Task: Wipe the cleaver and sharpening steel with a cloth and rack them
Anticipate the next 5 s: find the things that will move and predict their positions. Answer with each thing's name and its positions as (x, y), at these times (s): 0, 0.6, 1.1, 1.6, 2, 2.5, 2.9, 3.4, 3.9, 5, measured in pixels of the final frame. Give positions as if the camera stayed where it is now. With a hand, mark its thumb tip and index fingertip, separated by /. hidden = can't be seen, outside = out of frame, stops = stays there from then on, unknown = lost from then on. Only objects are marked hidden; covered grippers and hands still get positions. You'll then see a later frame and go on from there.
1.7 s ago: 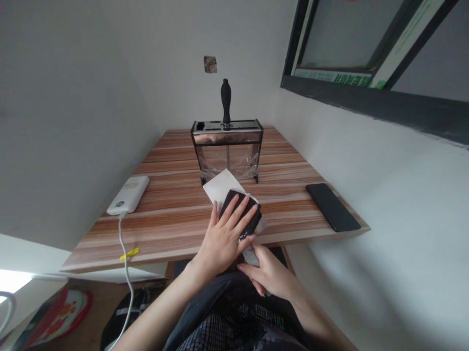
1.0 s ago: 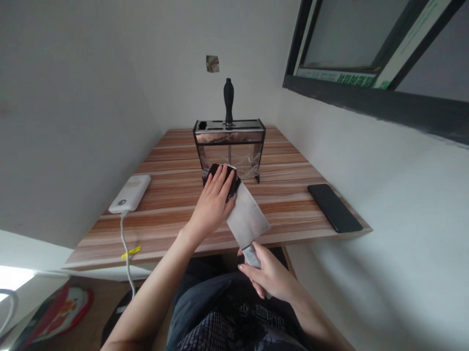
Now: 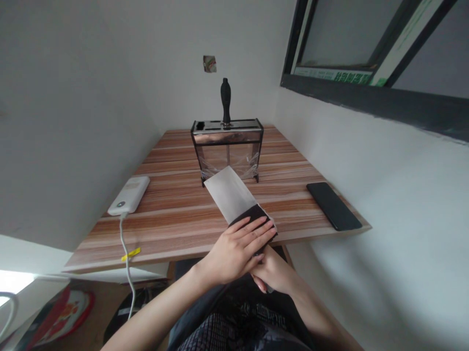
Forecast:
steel cleaver with grey handle: (237, 205) (251, 223) (241, 218) (253, 223) (238, 201) (236, 200) (248, 224) (240, 220) (227, 187) (253, 225)
black and grey cloth: (254, 223) (240, 200) (223, 183) (239, 202) (255, 223) (253, 219) (233, 200) (219, 184) (241, 207) (240, 202)
left hand: (262, 256)/(276, 232) (247, 222)/(256, 199) (231, 198)/(236, 177) (251, 225)/(258, 202) (263, 250)/(275, 225) (262, 244)/(272, 219) (240, 218)/(247, 195) (229, 200)/(232, 178) (250, 228)/(258, 203) (248, 222)/(256, 199)
right hand: (247, 267)/(254, 275) (241, 263)/(240, 256) (238, 270)/(237, 262) (240, 264)/(240, 257) (248, 267)/(259, 283) (245, 265)/(251, 276) (236, 268)/(236, 261) (237, 271)/(235, 262) (239, 263)/(241, 256) (239, 264)/(239, 257)

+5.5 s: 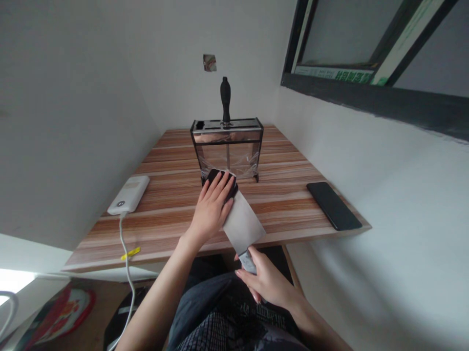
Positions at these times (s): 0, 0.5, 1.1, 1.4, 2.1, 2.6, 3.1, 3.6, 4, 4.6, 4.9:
steel cleaver with grey handle: (240, 218) (231, 191) (234, 197) (235, 194) (243, 218) (254, 226) (239, 196) (235, 188) (249, 219) (253, 222) (241, 196)
black and grey cloth: (222, 184) (247, 212) (253, 218) (253, 217) (226, 182) (241, 200) (255, 218) (252, 210) (235, 189) (237, 197) (256, 218)
left hand: (231, 199)/(234, 179) (255, 235)/(265, 211) (263, 246)/(273, 221) (263, 243)/(273, 218) (236, 196)/(237, 175) (250, 218)/(255, 195) (268, 245)/(274, 217) (262, 232)/(269, 207) (246, 207)/(248, 184) (249, 217)/(252, 194) (265, 243)/(273, 217)
right hand: (237, 272)/(235, 263) (241, 265)/(241, 261) (245, 266)/(251, 275) (241, 262)/(245, 264) (240, 269)/(238, 261) (241, 264)/(241, 257) (249, 267)/(248, 267) (242, 261)/(244, 257) (241, 264)/(240, 257) (243, 264)/(242, 257) (247, 265)/(249, 269)

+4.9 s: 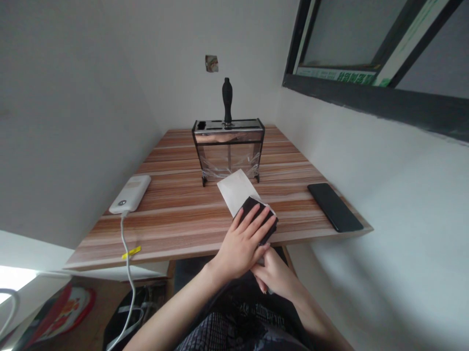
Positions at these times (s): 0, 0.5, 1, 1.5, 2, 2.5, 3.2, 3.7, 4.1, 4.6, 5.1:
steel cleaver with grey handle: (242, 196) (232, 186) (244, 220) (249, 222) (240, 196) (237, 188) (245, 219) (253, 222) (276, 211) (294, 202) (317, 123)
black and grey cloth: (257, 218) (249, 206) (251, 210) (254, 215) (256, 220) (254, 212) (227, 183) (229, 184) (233, 182) (246, 208) (239, 209)
left hand: (266, 244)/(275, 218) (259, 227)/(267, 203) unknown
right hand: (248, 266)/(250, 269) (244, 265)/(243, 256) (241, 274)/(238, 265) (241, 271)/(239, 262) (245, 266)/(248, 265) (245, 263)/(247, 259) (242, 272)/(241, 262) (246, 271)/(247, 262) (262, 253)/(261, 252) (279, 241)/(274, 245) (310, 172)/(315, 178)

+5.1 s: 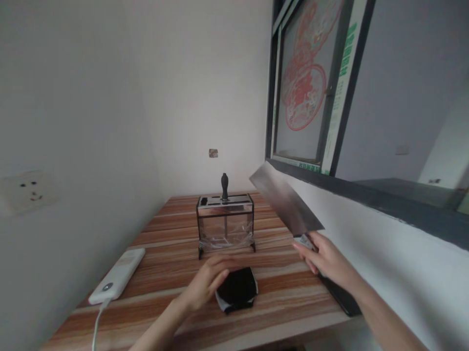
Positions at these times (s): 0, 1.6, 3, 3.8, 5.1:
steel cleaver with grey handle: (288, 204) (237, 160) (238, 178) (234, 211) (234, 213)
left hand: (228, 271)/(239, 266) (208, 241)/(202, 230) (210, 244)/(205, 232) stops
right hand: (293, 243)/(299, 249) (230, 125)/(246, 127) (242, 160)/(249, 154) (246, 191)/(241, 184) (242, 189)/(240, 183)

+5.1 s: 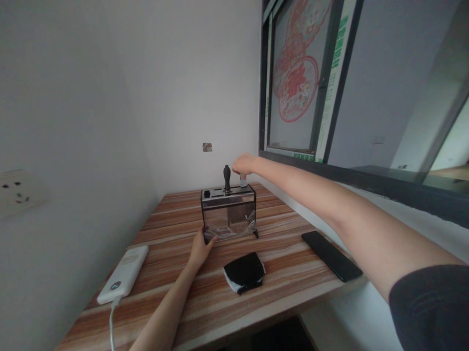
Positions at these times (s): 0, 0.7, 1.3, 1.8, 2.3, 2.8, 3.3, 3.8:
right hand: (244, 181)/(240, 175) (244, 178)/(240, 174) (245, 178)/(239, 174) (251, 168)/(245, 158) (261, 214)/(263, 218) (254, 217)/(247, 203) stops

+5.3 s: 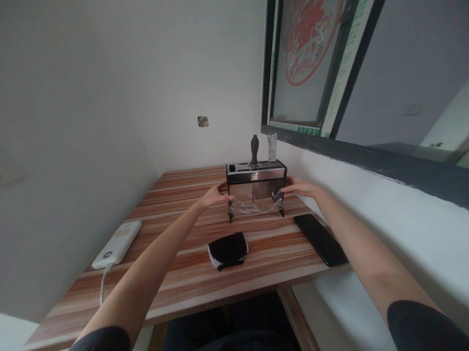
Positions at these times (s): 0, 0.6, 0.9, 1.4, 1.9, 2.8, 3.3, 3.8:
black and grey cloth: (228, 250) (228, 250) (228, 250) (228, 250) (228, 250) (229, 250) (246, 245) (271, 238)
left hand: (233, 198)/(233, 184) (236, 200)/(234, 184) (236, 199)/(235, 184) (236, 200)/(234, 184) (233, 201)/(228, 180) (216, 246)/(212, 245) (232, 240)/(230, 233) (259, 234)/(260, 226)
right hand: (282, 192)/(273, 181) (283, 193)/(275, 182) (284, 193)/(275, 182) (283, 193)/(275, 182) (282, 192)/(274, 184) (237, 242)/(240, 235) (252, 231)/(256, 226) (279, 227)/(279, 219)

